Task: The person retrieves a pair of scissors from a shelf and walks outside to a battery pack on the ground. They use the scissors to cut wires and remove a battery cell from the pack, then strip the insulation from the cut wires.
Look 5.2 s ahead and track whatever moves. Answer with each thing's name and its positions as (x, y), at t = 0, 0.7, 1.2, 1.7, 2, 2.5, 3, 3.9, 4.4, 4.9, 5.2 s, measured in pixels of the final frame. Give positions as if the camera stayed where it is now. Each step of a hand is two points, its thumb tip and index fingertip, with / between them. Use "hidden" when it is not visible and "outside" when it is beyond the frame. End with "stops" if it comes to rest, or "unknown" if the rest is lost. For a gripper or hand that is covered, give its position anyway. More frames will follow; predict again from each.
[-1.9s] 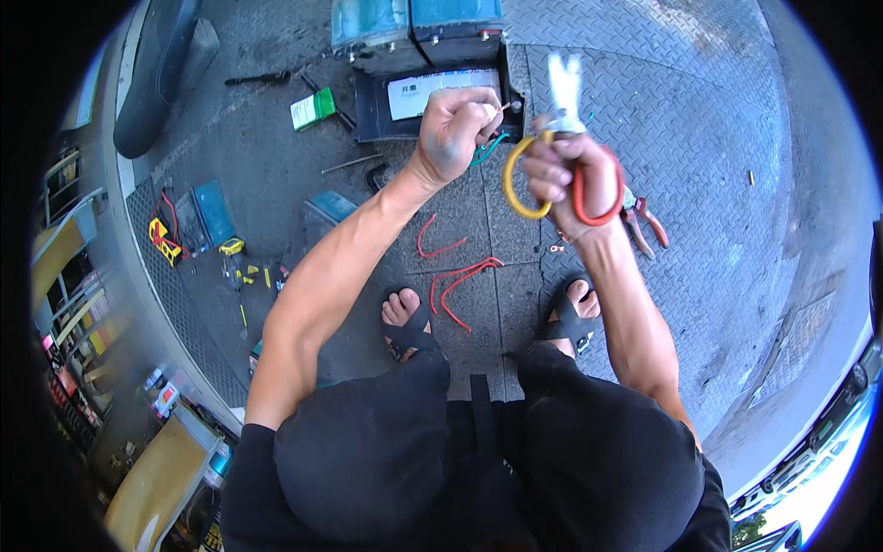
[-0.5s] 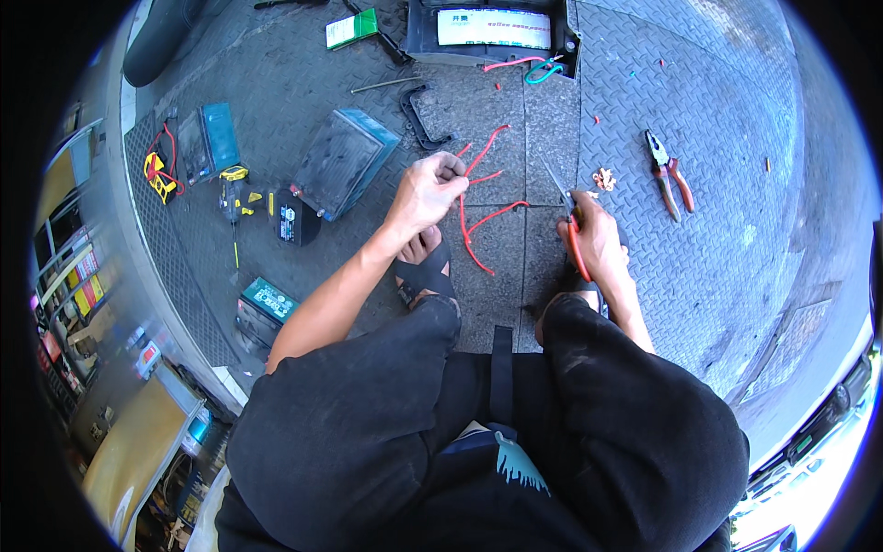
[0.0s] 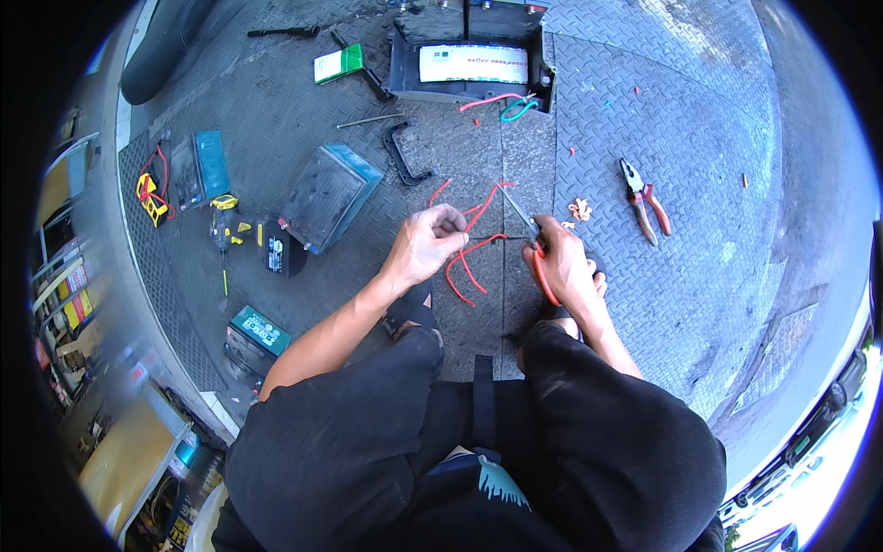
scissors with red and yellow handles: (535, 241) (523, 231) (524, 245) (517, 260) (512, 264) (521, 262) (514, 261) (525, 253) (522, 261) (529, 253) (537, 231)
red wire piece: (461, 237) (479, 250) (444, 273) (456, 285) (460, 289) (449, 298) (471, 293) (470, 298) (475, 301) (480, 293) (481, 274)
left hand: (462, 237)/(460, 231) (491, 200)/(503, 210) (488, 213)/(492, 221) (482, 220)/(481, 248) (480, 221)/(479, 249) (486, 229)/(494, 246) (480, 214)/(482, 241) (486, 221)/(498, 239) (479, 208)/(484, 235) (492, 205)/(503, 226) (498, 209)/(507, 206)
right hand: (530, 247)/(537, 224) (518, 245)/(529, 209) (520, 260)/(517, 223) (507, 288)/(485, 269) (507, 297)/(486, 279) (513, 273)/(513, 234) (499, 294)/(483, 269) (521, 265)/(527, 229) (505, 287)/(496, 255) (520, 265)/(521, 226) (532, 249)/(543, 206)

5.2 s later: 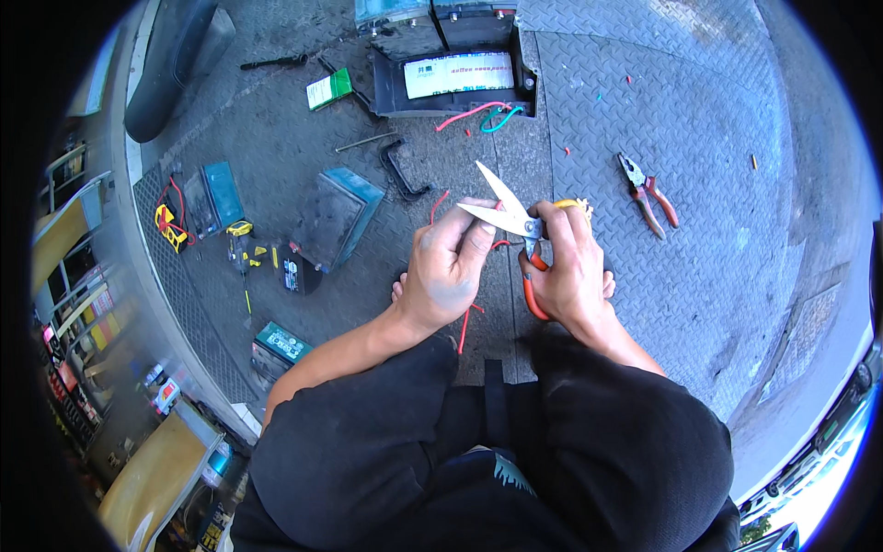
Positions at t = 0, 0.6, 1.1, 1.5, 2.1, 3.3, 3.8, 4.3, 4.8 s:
scissors with red and yellow handles: (533, 237) (526, 239) (527, 256) (523, 245) (520, 265) (516, 271) (562, 254) (519, 276) (627, 236)
red wire piece: (472, 287) (476, 275) (479, 220) (469, 292) (446, 303) (466, 307) (471, 312) (439, 323) (429, 342)
left hand: (485, 222)/(495, 217) (486, 218)/(500, 217) (479, 223)/(482, 222) (482, 225)/(489, 230) (474, 223)/(482, 234) (466, 224)/(475, 242) (458, 236)/(477, 252) (455, 234)/(463, 262) (426, 244)/(422, 268)
right hand: (530, 255)/(536, 212) (521, 253)/(525, 214) (525, 271)/(525, 242) (517, 265)/(524, 223) (516, 277)/(512, 251) (513, 299)/(497, 287) (558, 267)/(555, 227) (513, 289)/(507, 264) (609, 254)/(599, 244)

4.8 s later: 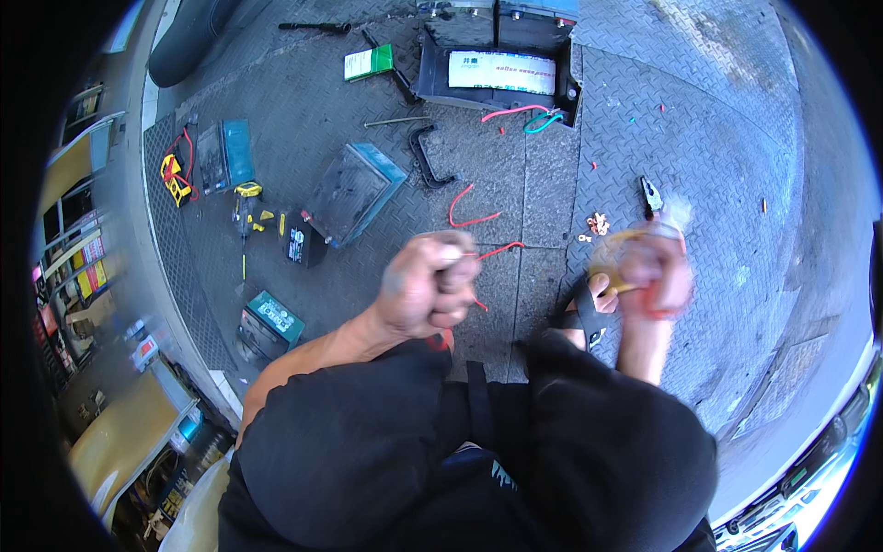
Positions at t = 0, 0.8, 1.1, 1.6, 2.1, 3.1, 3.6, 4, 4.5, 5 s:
scissors with red and yellow handles: (648, 255) (575, 263) (587, 246) (581, 240) (573, 271) (560, 278) (588, 255) (561, 270) (558, 262) (549, 264)
red wire piece: (444, 331) (492, 250) (519, 265) (533, 254) (523, 240) (454, 299) (464, 183) (440, 194) stops
red wire piece: (484, 257) (484, 257) (484, 257) (484, 257) (484, 257) (484, 257) (484, 257) (474, 265) (495, 286) (474, 308)
left hand: (455, 231)/(448, 256) (508, 253)/(516, 244) (517, 269)/(523, 255) (523, 253)/(525, 251) (519, 240)/(525, 242) (504, 235)/(509, 233) (473, 183)/(469, 166) (503, 253)/(504, 238) (511, 234)/(512, 231) (513, 235)/(521, 242)
right hand: (630, 269)/(621, 258) (542, 272)/(549, 243) (542, 260)/(544, 228) (551, 252)/(543, 225) (554, 267)/(557, 232) (548, 282)/(556, 268) (578, 262)/(593, 241) (552, 278)/(565, 260) (550, 278)/(561, 244) (548, 281)/(553, 245)

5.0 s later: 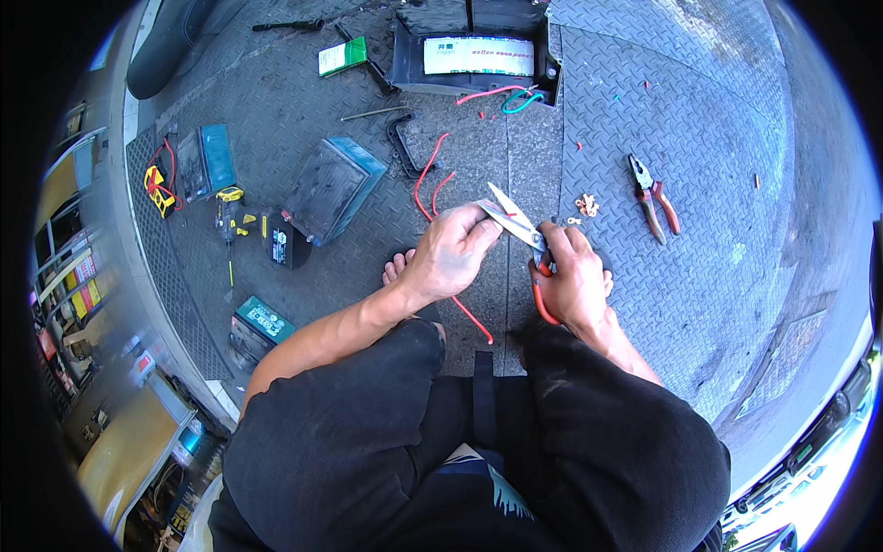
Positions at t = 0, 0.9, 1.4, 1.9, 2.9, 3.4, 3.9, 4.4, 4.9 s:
scissors with red and yellow handles: (538, 250) (536, 256) (542, 261) (534, 282) (536, 262) (527, 281) (528, 251) (527, 279) (524, 280)
red wire piece: (458, 298) (457, 310) (438, 323) (439, 321) (446, 321) (462, 326) (516, 213) (465, 317) (497, 306)
left hand: (498, 221)/(507, 228) (503, 224)/(503, 217) (502, 237)/(515, 245) (499, 245)/(509, 262) (495, 235)/(501, 247) (494, 241)/(499, 264) (494, 232)/(493, 239) (487, 234)/(490, 258) (485, 230)/(488, 253)
right hand: (538, 267)/(541, 230) (527, 271)/(530, 235) (530, 276)/(534, 232) (521, 299)/(505, 280) (523, 279)/(526, 241) (520, 303)/(495, 291) (520, 268)/(532, 227) (515, 291)/(502, 273) (514, 302)/(494, 288)

